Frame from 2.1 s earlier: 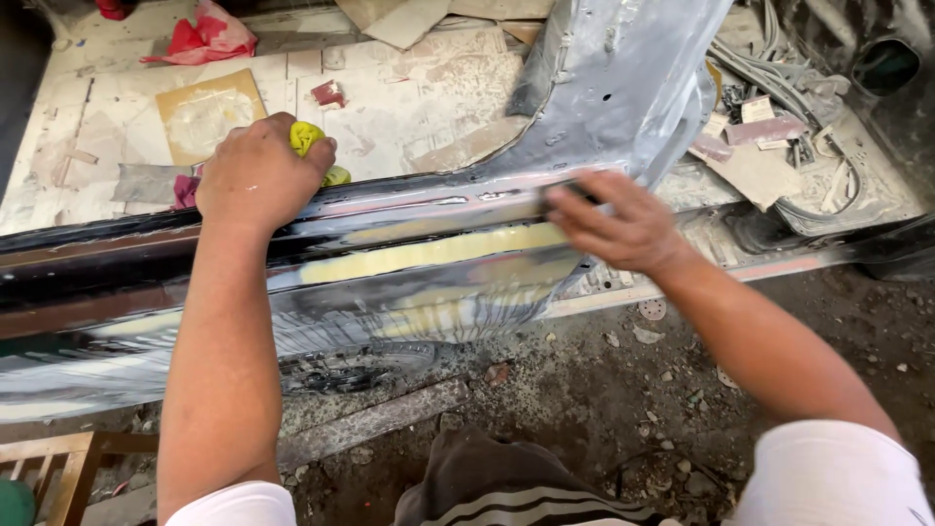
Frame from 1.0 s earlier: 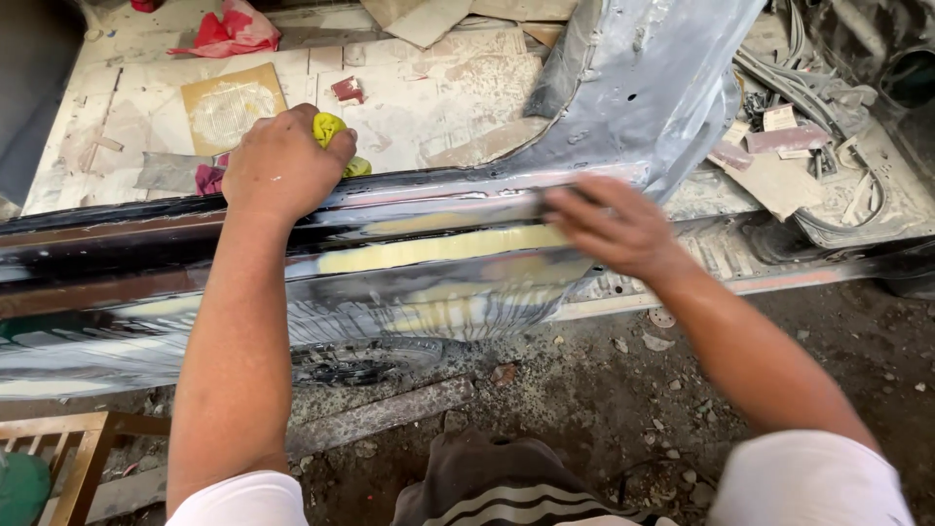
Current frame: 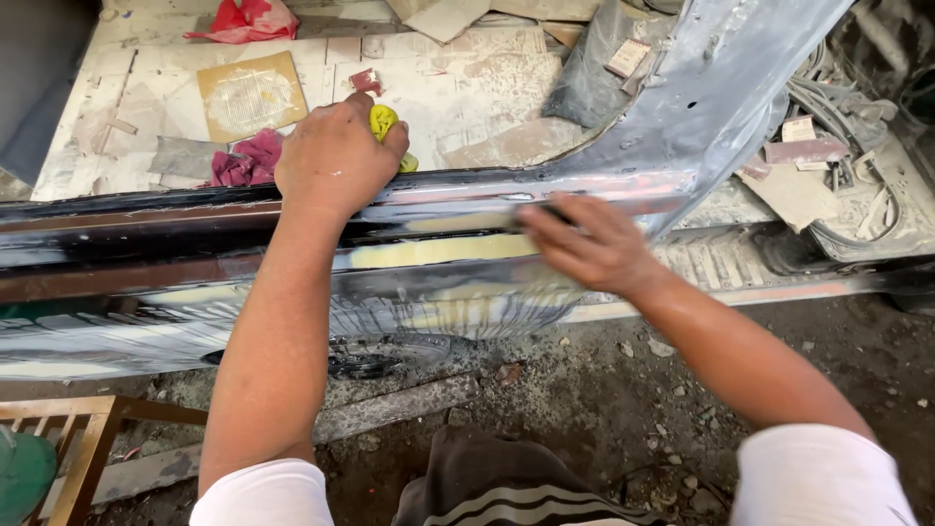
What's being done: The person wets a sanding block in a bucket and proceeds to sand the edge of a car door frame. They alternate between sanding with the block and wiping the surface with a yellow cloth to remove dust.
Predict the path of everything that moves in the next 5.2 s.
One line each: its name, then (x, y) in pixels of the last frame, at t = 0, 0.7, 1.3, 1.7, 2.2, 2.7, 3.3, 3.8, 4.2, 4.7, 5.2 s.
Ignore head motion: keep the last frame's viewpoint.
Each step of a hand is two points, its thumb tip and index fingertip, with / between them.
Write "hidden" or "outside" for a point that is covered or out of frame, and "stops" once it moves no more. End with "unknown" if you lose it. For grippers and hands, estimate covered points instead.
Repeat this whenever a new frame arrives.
black sanding block: (541, 218) (688, 205) (668, 247) (525, 289) (538, 289) (552, 324) (564, 312) (541, 267) (443, 268) (410, 292) (548, 230)
yellow cloth: (386, 127) (513, 252) (440, 270) (485, 316) (513, 329) (525, 356) (554, 369) (557, 309) (634, 206) (442, 216) (622, 246)
left hand: (402, 129)/(367, 118) (511, 233)/(514, 220) (441, 252)/(437, 252) (516, 315)/(507, 284) (518, 294)/(528, 291) (550, 360)/(530, 273) (564, 336)/(560, 297) (534, 293)/(538, 261) (438, 294)/(445, 256) (416, 326)/(373, 271) (531, 259)/(545, 229)
right hand: (536, 231)/(534, 223) (665, 226)/(689, 215) (654, 267)/(674, 255) (519, 311)/(545, 279) (527, 322)/(567, 275) (558, 345)/(558, 293) (575, 345)/(618, 276) (568, 318)/(575, 289) (619, 197)/(643, 188) (447, 251)/(446, 238) (618, 239)/(632, 236)

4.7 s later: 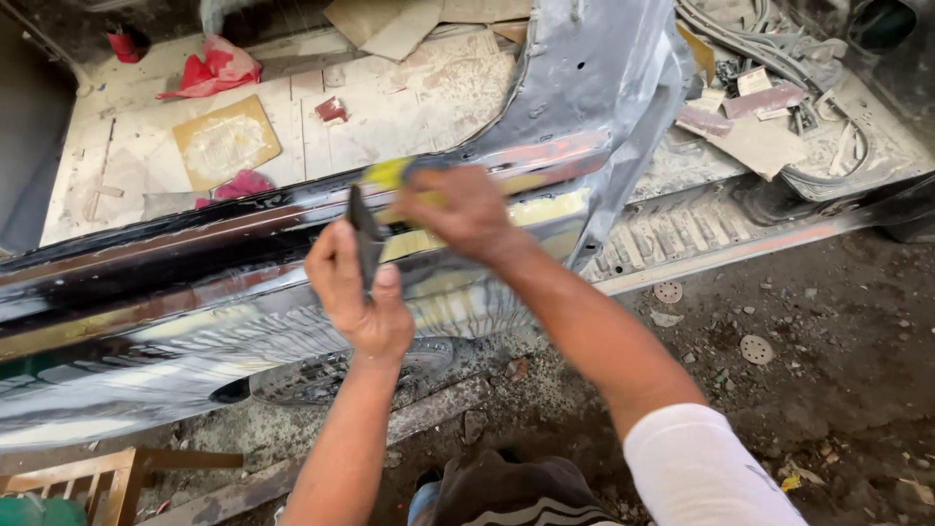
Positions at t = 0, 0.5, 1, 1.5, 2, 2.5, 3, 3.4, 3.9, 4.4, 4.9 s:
black sanding block: (362, 238) (493, 176) (525, 168) (554, 165) (584, 162) (613, 159) (598, 164) (587, 168) (613, 155) (633, 143) (613, 146)
yellow cloth: (392, 178) (575, 187) (552, 198) (556, 215) (556, 216) (557, 217) (557, 218) (561, 218) hidden hidden hidden
left hand: (373, 268)/(325, 223) (484, 207)/(490, 174) (503, 208)/(525, 175) (543, 206)/(557, 175) (562, 198)/(595, 161) (576, 197)/(606, 157) (547, 200)/(577, 165) (556, 191)/(587, 157) (570, 190)/(598, 158) (592, 189)/(618, 150) (579, 187)/(597, 153)
right hand: (404, 211)/(398, 197) (570, 181)/(583, 176) (538, 199)/(548, 191) (542, 206)/(553, 193) (538, 218)/(557, 200) stops

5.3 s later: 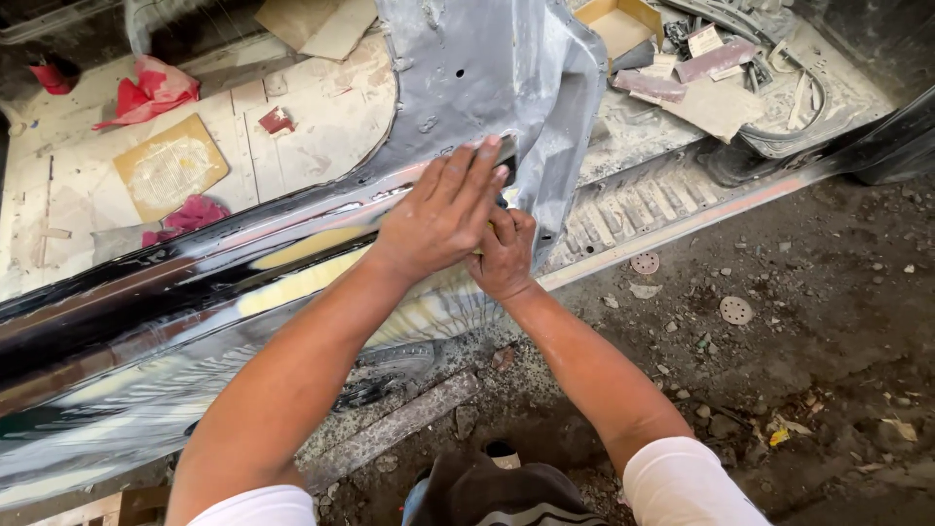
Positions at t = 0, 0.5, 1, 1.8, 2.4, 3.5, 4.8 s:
black sanding block: (501, 158) (486, 169) (489, 163) (463, 169) (394, 205) (176, 278) (255, 257)
yellow cloth: hidden (477, 240) (479, 237) (480, 225) (472, 217) (234, 233) (408, 245)
left hand: (482, 204)/(496, 164) (465, 213)/(474, 173) (476, 211)/(489, 166) (459, 221)/(469, 176) (393, 243)/(388, 205) (194, 308)/(171, 282) (246, 298)/(246, 258)
right hand: (467, 239)/(470, 215) (465, 236)/(467, 219) (461, 239)/(465, 218) (459, 236)/(470, 215) (461, 231)/(464, 218) (227, 263)/(227, 251) (406, 254)/(405, 244)

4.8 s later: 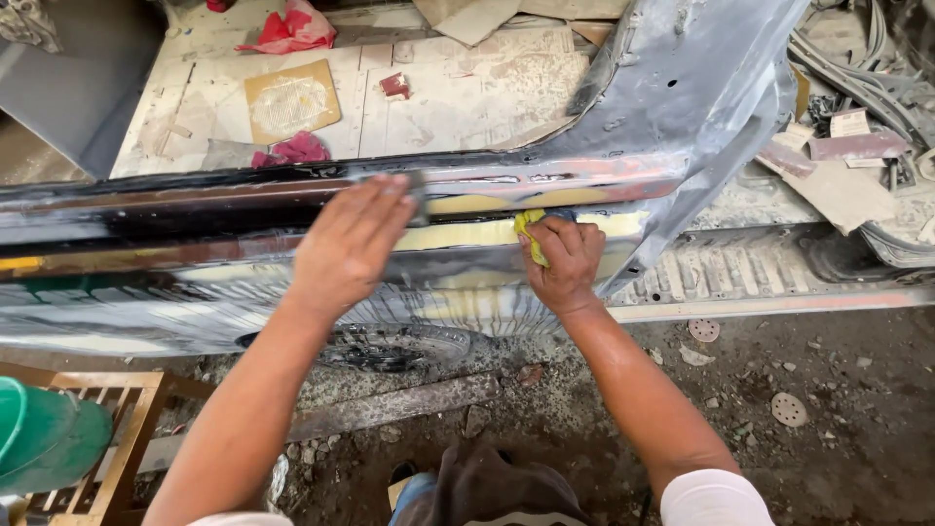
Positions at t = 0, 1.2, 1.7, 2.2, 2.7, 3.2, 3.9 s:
black sanding block: (409, 197) (384, 196) (386, 196) (421, 193) (430, 199) (463, 186) (548, 190)
yellow cloth: (532, 229) (497, 229) (499, 233) (496, 235) (494, 237) (497, 238) hidden
left hand: (388, 233)/(402, 196) (376, 222)/(386, 191) (376, 223)/(380, 195) (404, 223)/(411, 195) (412, 223)/(421, 193) (452, 225)/(456, 189) (519, 225)/(532, 184)
right hand: (526, 237)/(531, 228) (495, 230)/(496, 223) (498, 235)/(499, 228) (494, 243)/(495, 234) (493, 239)/(496, 230) (489, 243)/(496, 235) (490, 251)/(504, 228)

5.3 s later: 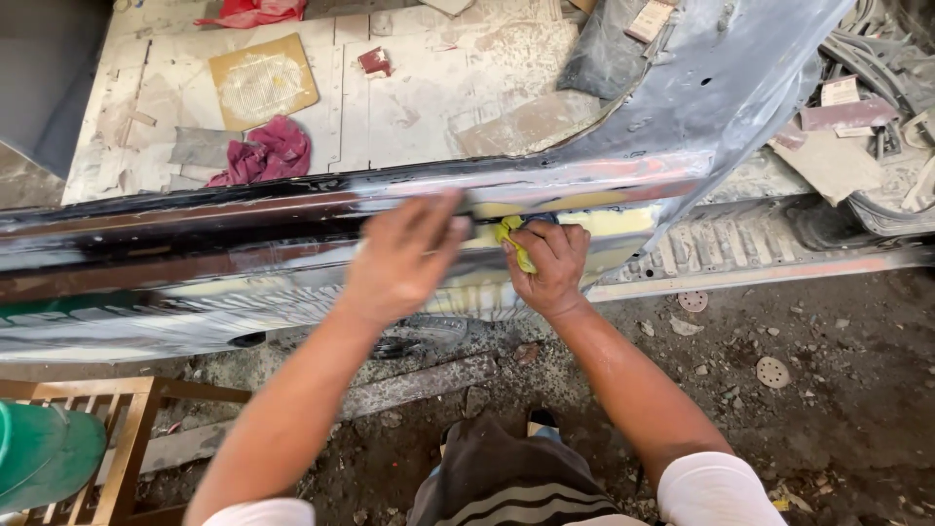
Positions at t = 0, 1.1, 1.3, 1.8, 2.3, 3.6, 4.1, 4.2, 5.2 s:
black sanding block: (457, 213) (520, 197) (383, 220) (300, 224) (346, 214) (693, 196) (713, 188) (690, 200) (685, 198)
yellow cloth: (514, 238) (521, 254) (511, 239) (473, 192) (484, 232) hidden hidden hidden hidden
left hand: (446, 248)/(454, 217) (485, 236)/(501, 203) (371, 247)/(384, 226) (311, 250)/(300, 226) (339, 234)/(341, 222) (657, 232)/(668, 209) (676, 233)/(689, 202) (668, 243)/(685, 205) (630, 240)/(639, 210)
right hand: (509, 242)/(514, 236) (508, 246)/(514, 236) (503, 246)/(517, 232) (458, 194)/(470, 183) (494, 245)/(482, 231) (545, 256)/(569, 211) (540, 254)/(568, 215) (537, 254)/(576, 205) (552, 257)/(576, 228)

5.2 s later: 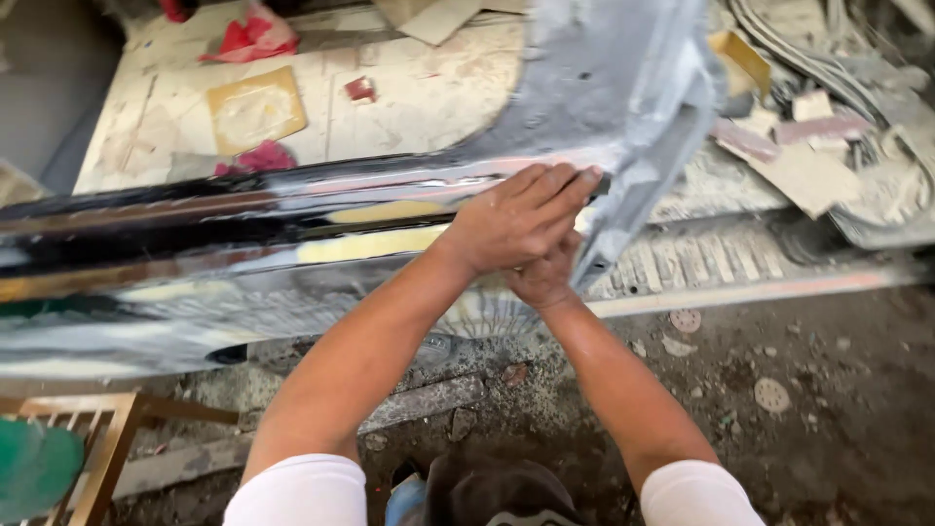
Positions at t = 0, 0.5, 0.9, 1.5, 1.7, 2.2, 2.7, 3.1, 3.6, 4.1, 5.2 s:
black sanding block: (598, 184) (528, 184) (322, 206) (456, 186) (430, 185) (398, 195) (376, 194) (473, 193) (500, 199) (430, 196) (619, 168)
yellow cloth: hidden (511, 256) (501, 223) (498, 223) (502, 222) (504, 225) (506, 224) (504, 226) (511, 246) (496, 224) hidden
left hand: (550, 227)/(556, 197) (497, 217)/(495, 207) (343, 225)/(339, 214) (448, 217)/(453, 196) (415, 215)/(423, 192) (379, 228)/(390, 202) (361, 219)/(377, 193) (445, 227)/(450, 208) (477, 223)/(479, 222) (428, 217)/(419, 210) (573, 231)/(600, 166)
right hand: (498, 253)/(516, 222) (499, 246)/(506, 228) (498, 236)/(499, 222) (498, 235)/(500, 220) (500, 236)/(503, 220) (503, 236)/(505, 222) (504, 235)/(505, 220) (501, 234)/(503, 219) (495, 238)/(503, 222) (494, 240)/(499, 222) (495, 250)/(514, 213)

